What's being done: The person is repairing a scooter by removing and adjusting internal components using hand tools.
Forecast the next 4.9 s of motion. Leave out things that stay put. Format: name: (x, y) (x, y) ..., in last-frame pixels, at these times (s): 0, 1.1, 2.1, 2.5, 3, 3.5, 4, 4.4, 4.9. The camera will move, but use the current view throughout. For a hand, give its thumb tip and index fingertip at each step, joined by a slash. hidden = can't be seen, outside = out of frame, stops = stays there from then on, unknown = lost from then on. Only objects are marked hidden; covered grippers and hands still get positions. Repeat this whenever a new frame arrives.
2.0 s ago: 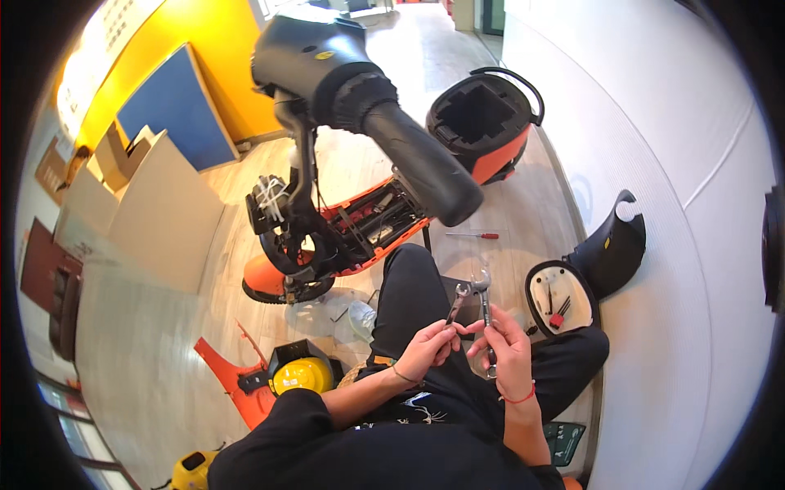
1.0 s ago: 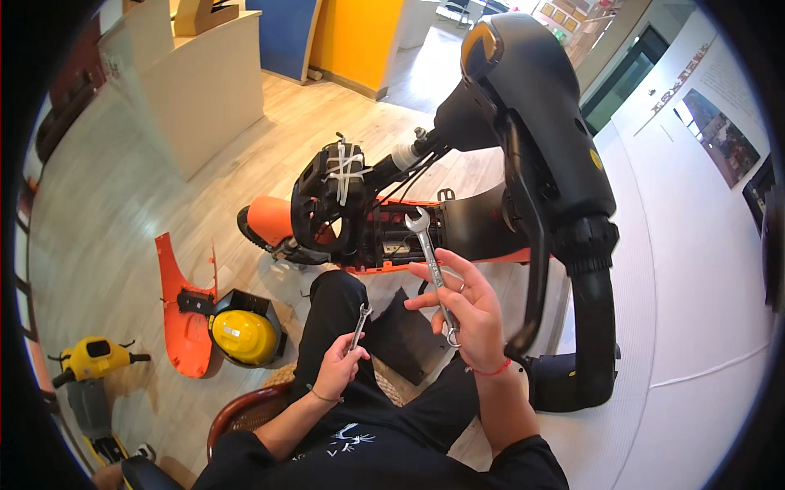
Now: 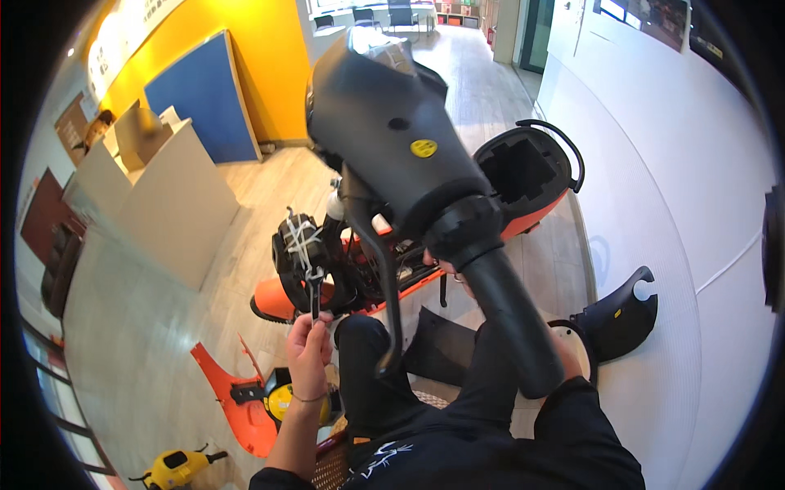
small silver wrench: (315, 298) (312, 146) (384, 260) (364, 290) (313, 331) (321, 349) (348, 348) (403, 329) (394, 359)
large silver combination wrench: hidden (345, 95) (592, 328) (545, 349) (514, 351) (510, 347) (545, 348) (590, 377) (552, 423)
black plastic handlebar cover with cable: hidden hidden (500, 306) (500, 306) (500, 306) (493, 306) (527, 306) (581, 316) (498, 366)
left hand: (318, 320)/(323, 317) (353, 154)/(340, 165) (397, 262)/(414, 267) (375, 294)/(388, 302) (322, 338)/(333, 345) (324, 354)/(335, 363) (353, 359)/(355, 359) (401, 346)/(402, 336) (419, 340)/(434, 336)
right hand: (430, 225)/(417, 232) (405, 185)/(395, 115) (578, 320)/(578, 313) (536, 349)/(539, 345) (509, 345)/(507, 354) (507, 337)/(505, 343) (537, 343)/(537, 343) (580, 371)/(583, 367) (554, 408)/(555, 395)

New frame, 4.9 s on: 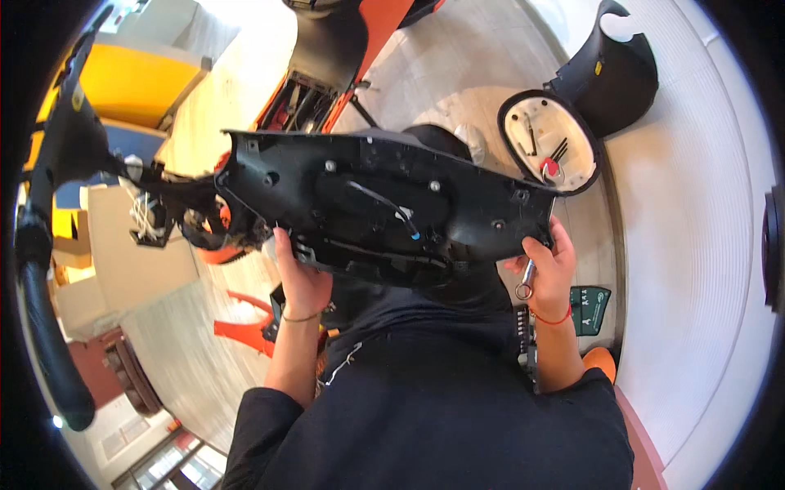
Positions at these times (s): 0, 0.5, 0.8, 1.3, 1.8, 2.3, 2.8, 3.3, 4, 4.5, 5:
small silver wrench: (292, 248) (298, 291) (303, 316) (268, 299) (402, 244) (525, 167) (559, 165) (566, 163) hidden hidden hidden
large silver combination wrench: (534, 260) (515, 282) (497, 258) (488, 254) (460, 252) (524, 183) (562, 169) (569, 166) hidden hidden hidden
black plastic handlebar cover with cable: (386, 208) (368, 241) (365, 259) (372, 260) (348, 262) (394, 253) (333, 311) (311, 324) (352, 309) (373, 281) (356, 278)
black ratchet screwdriver: (530, 135) (530, 135) (530, 135) (530, 135) (530, 135) (530, 135) (530, 135) (530, 135) (532, 136) (476, 138) (337, 285)
left hand: (273, 226)/(303, 203) (265, 276)/(286, 259) (284, 293)/(301, 291) (281, 316)/(280, 300) (390, 272)/(401, 258) (345, 247)/(353, 226) (252, 287)/(261, 286) (252, 275)/(248, 280) (271, 274)/(273, 270) (281, 285)/(291, 276) (290, 285)/(308, 267)
right hand: (527, 237)/(527, 211) (507, 257)/(503, 232) (482, 260)/(480, 246) (474, 261)/(472, 247) (455, 284)/(456, 268) (514, 196)/(509, 188) (554, 179)/(555, 180) (563, 172)/(567, 172) (530, 151)/(535, 155) (506, 151)/(491, 146) (388, 267)/(384, 254)

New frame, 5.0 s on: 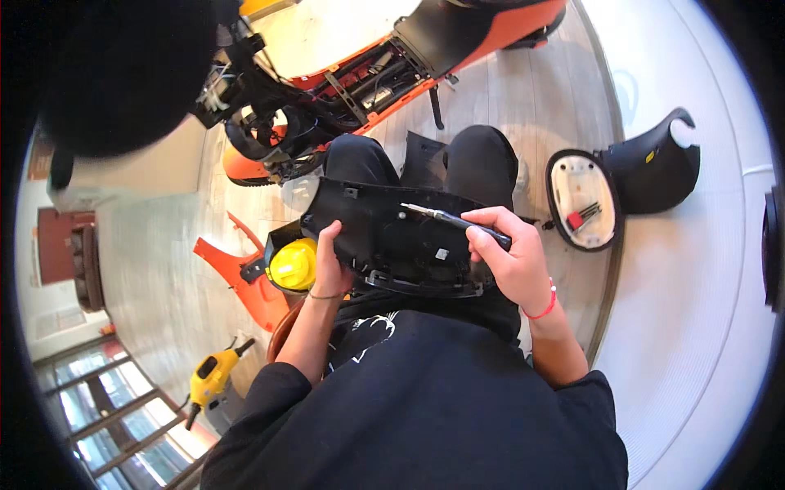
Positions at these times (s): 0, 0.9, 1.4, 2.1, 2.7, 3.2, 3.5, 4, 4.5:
black plastic handlebar cover with cable: (405, 240) (316, 258) (289, 245) (324, 233) (325, 242) (331, 239) (332, 237) stops
black ratchet screwdriver: (456, 222) (312, 253) (274, 236) (265, 221) (279, 215) (283, 207) (279, 213) (286, 206) (294, 195)
left hand: (332, 222)/(353, 213) (290, 242)/(315, 230) (268, 238)/(290, 223) (290, 213)/(307, 209) (333, 213)/(331, 202) (337, 219)/(336, 206) (335, 221)/(334, 210) (342, 218)/(337, 203) (350, 212)/(336, 206)
right hand: (471, 233)/(466, 222) (383, 243)/(379, 234) (341, 230)/(325, 221) (298, 204)/(308, 197) (295, 204)/(299, 185) (311, 192)/(295, 182) (314, 196)/(292, 193) (328, 185)/(303, 186) (331, 173)/(313, 172)

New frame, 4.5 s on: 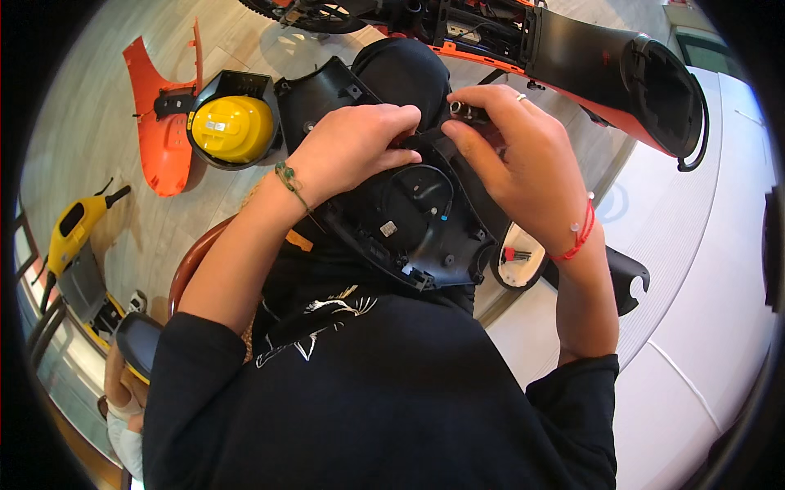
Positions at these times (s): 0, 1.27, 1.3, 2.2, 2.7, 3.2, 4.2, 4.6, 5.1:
black ratchet screwdriver: (439, 126) (425, 130) (425, 130) (419, 133) (429, 128) (426, 133) (431, 145) (439, 145) (425, 154)
left hand: (414, 159)/(400, 136) (415, 155)/(417, 128) (414, 154)/(417, 128) (413, 156)/(392, 131) (400, 150)/(411, 139) (418, 164)/(404, 138) (416, 162)/(412, 140) (391, 158)/(404, 141) (405, 162)/(401, 140)
right hand: (478, 129)/(459, 103) (461, 133)/(450, 102) (461, 134)/(448, 101) outside outside (468, 176)/(491, 114) (460, 144)/(465, 97) (467, 149)/(454, 101) (443, 146)/(450, 125)

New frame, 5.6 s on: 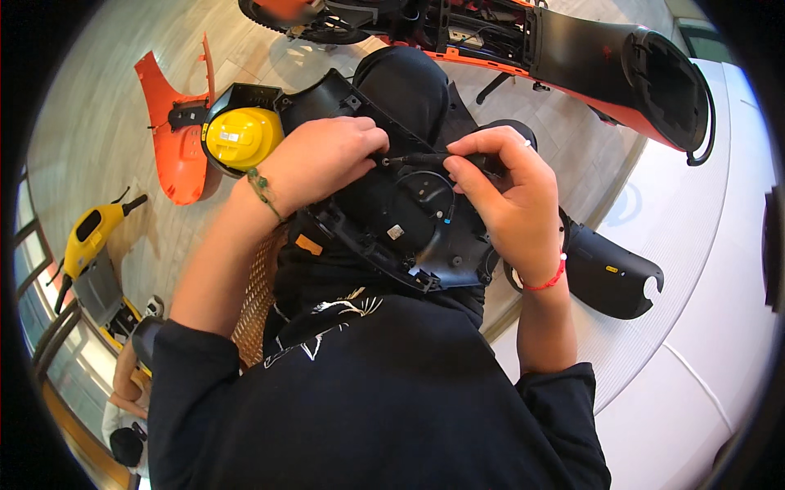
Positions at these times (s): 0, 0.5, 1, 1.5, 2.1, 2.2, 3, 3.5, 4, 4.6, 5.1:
black ratchet screwdriver: (432, 159) (431, 151) (429, 153) (434, 164) (426, 153) (426, 150) (426, 147) (474, 145) (534, 220) (495, 229) (493, 233)
left hand: (367, 161)/(375, 149) (384, 167)/(383, 154) (381, 170)/(385, 156) (384, 171)/(385, 161) (382, 169)/(383, 155) (382, 170)/(387, 155) (396, 165)/(384, 152) (386, 168)/(378, 155) (329, 136)/(346, 133) (415, 145)/(415, 151) (417, 177)/(399, 170)
right hand: (456, 164)/(459, 151) (457, 139)/(452, 117) (457, 160)/(444, 136) (484, 165)/(453, 135) (475, 156)/(448, 139) (484, 159)/(451, 144) (441, 145)/(451, 113) (552, 135)/(546, 105) (577, 214)/(583, 184) (522, 237)/(534, 209) (518, 241)/(532, 213)

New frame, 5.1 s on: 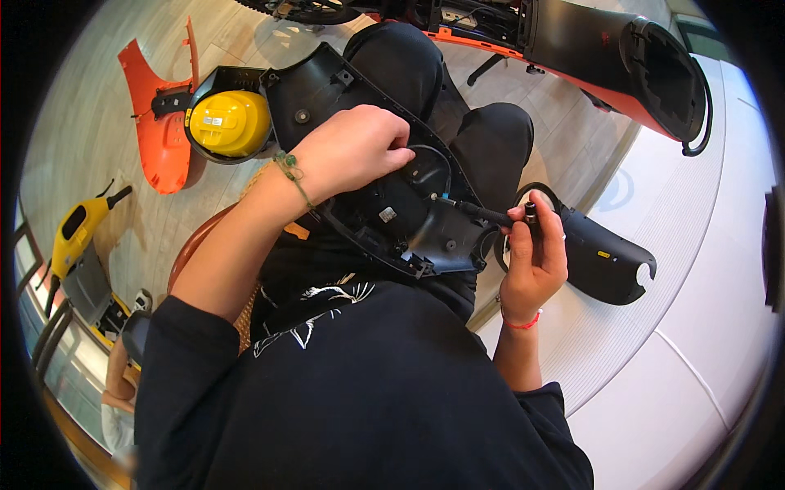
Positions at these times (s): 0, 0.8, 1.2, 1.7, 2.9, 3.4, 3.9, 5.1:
black plastic handlebar cover with cable: (380, 184) (381, 181) (379, 179) (378, 181) (377, 188) (368, 156) (366, 152) (367, 162)
black ratchet screwdriver: (488, 214) (483, 205) (487, 204) (477, 205) (483, 201) (476, 207) (480, 198) (482, 193)
left hand: (408, 155)/(389, 149) (397, 148)/(374, 136) (396, 148)/(375, 139) (392, 149)/(370, 140) (390, 157)/(370, 144) (423, 201)/(430, 188) (428, 201)/(431, 195) (452, 204)/(461, 186)
right hand: (514, 223)/(530, 194) (511, 222)/(506, 197) (509, 216)/(512, 201) (512, 209)/(508, 211) (519, 220)/(500, 197) (510, 218)/(495, 188) (502, 218)/(509, 185) (516, 208)/(505, 186)

